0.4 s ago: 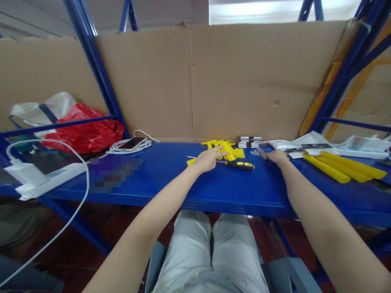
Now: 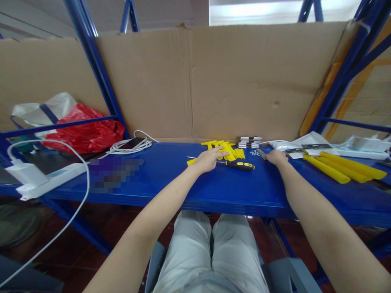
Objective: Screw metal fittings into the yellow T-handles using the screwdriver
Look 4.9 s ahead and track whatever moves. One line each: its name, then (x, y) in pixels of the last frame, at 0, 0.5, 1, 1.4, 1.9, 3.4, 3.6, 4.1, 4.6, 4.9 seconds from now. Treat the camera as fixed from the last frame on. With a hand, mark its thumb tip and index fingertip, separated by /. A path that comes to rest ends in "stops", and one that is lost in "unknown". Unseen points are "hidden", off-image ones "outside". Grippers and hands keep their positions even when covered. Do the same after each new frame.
small yellow plastic plate: hidden hidden hidden hidden (231, 155) (233, 152) (235, 150) (242, 149) stops
right hand: (263, 154)/(268, 154) (260, 156)/(265, 155) (259, 155)/(265, 156) (247, 145)/(246, 140) (235, 155)/(222, 147) (237, 152)/(226, 148) (236, 150)/(229, 149) (245, 150)/(242, 149) (243, 152)/(240, 151) (242, 153)/(240, 151)

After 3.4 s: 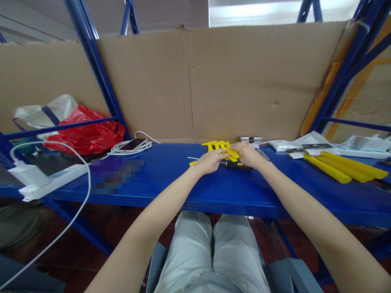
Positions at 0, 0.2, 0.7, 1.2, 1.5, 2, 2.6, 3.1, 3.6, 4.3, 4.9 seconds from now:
yellow T-handle: (212, 157) (212, 157) (212, 157) (212, 157) (212, 157) (212, 157) (212, 157) (213, 156) (217, 156) (227, 147) (242, 146)
small yellow plastic plate: (233, 152) (236, 150) (242, 149) (242, 152) (241, 152) (241, 152) (240, 153) hidden hidden (240, 153) (240, 153)
right hand: (237, 152)/(226, 149) (236, 150)/(229, 149) (245, 150)/(242, 149) (244, 152)/(240, 151) (243, 153)/(241, 151) (241, 155)/(239, 152) (242, 155)/(239, 153) (233, 148)/(228, 148) unknown

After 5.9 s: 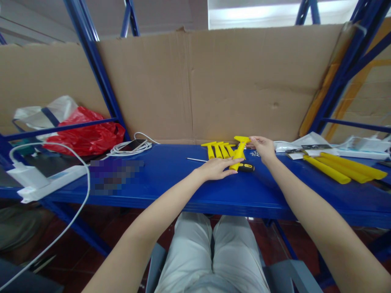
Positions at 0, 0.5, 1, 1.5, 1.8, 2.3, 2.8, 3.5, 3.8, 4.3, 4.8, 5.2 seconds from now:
yellow T-handle: (239, 152) (239, 150) (207, 147) (204, 149) stops
yellow T-handle: (326, 169) (326, 169) (326, 169) (326, 169) (326, 169) (326, 169) (326, 169) (326, 169) (328, 171) (314, 170) (288, 143) (257, 146)
black and white card sleeve: (297, 153) (297, 153) (297, 153) (297, 153) (297, 153) (297, 153) (297, 153) (297, 153) (295, 153) (285, 153) (278, 132) (241, 129)
left hand: (235, 171)/(243, 159) (237, 168)/(242, 160) (210, 152)/(212, 147) (207, 155)/(209, 151) (206, 156)/(208, 152) (210, 157)/(209, 153) (209, 157)/(210, 154) (210, 157)/(214, 154) (211, 157)/(217, 155) (213, 157)/(218, 157) (214, 156)/(219, 148) (225, 155)/(226, 141)
right hand: (247, 136)/(248, 137) (243, 139)/(244, 133) (239, 144)/(239, 135) (236, 148)/(235, 140) (235, 149)/(234, 144) (235, 151)/(233, 147) (237, 151)/(235, 148) (290, 156)/(302, 154) (290, 158)/(304, 155) (291, 158)/(296, 155) (280, 142)/(281, 136) (247, 139)/(243, 132)

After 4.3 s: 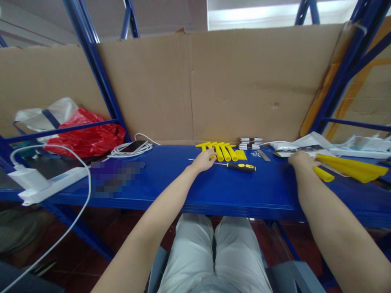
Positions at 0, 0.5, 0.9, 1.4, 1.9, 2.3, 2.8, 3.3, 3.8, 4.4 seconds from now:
yellow T-handle: (316, 170) (290, 143) (259, 146) (237, 150) (231, 161) (230, 159) (196, 147) (203, 159) stops
black and white card sleeve: (286, 153) (280, 132) (242, 129) (225, 134) (219, 140) (220, 144) (222, 144) (251, 135) (252, 137) (253, 139)
left hand: (213, 158)/(219, 158) (215, 157)/(220, 148) (226, 155)/(226, 141) (228, 148)/(229, 144) (214, 139)/(219, 141) (211, 138)/(216, 140) (194, 141)/(198, 139) (203, 149)/(199, 142) (207, 148)/(202, 144) (208, 149)/(208, 144)
right hand: (292, 158)/(297, 154) (281, 142)/(281, 136) (248, 139)/(244, 133) (230, 147)/(226, 140) (225, 147)/(227, 139) (230, 145)/(233, 149) (233, 140)/(238, 146) (258, 136)/(265, 136) unknown

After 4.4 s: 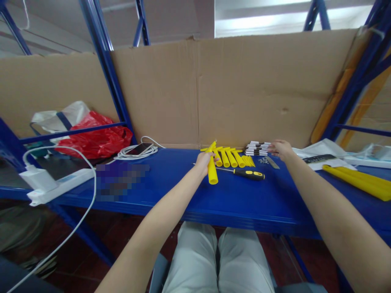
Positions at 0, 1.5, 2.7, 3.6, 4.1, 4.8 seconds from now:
black and yellow screwdriver: (246, 173) (264, 156) (267, 154) stops
right hand: (269, 145)/(271, 139) (270, 160)/(264, 155) (273, 157)/(267, 153) (272, 157)/(267, 152) (271, 157)/(266, 152) (270, 155)/(270, 150)

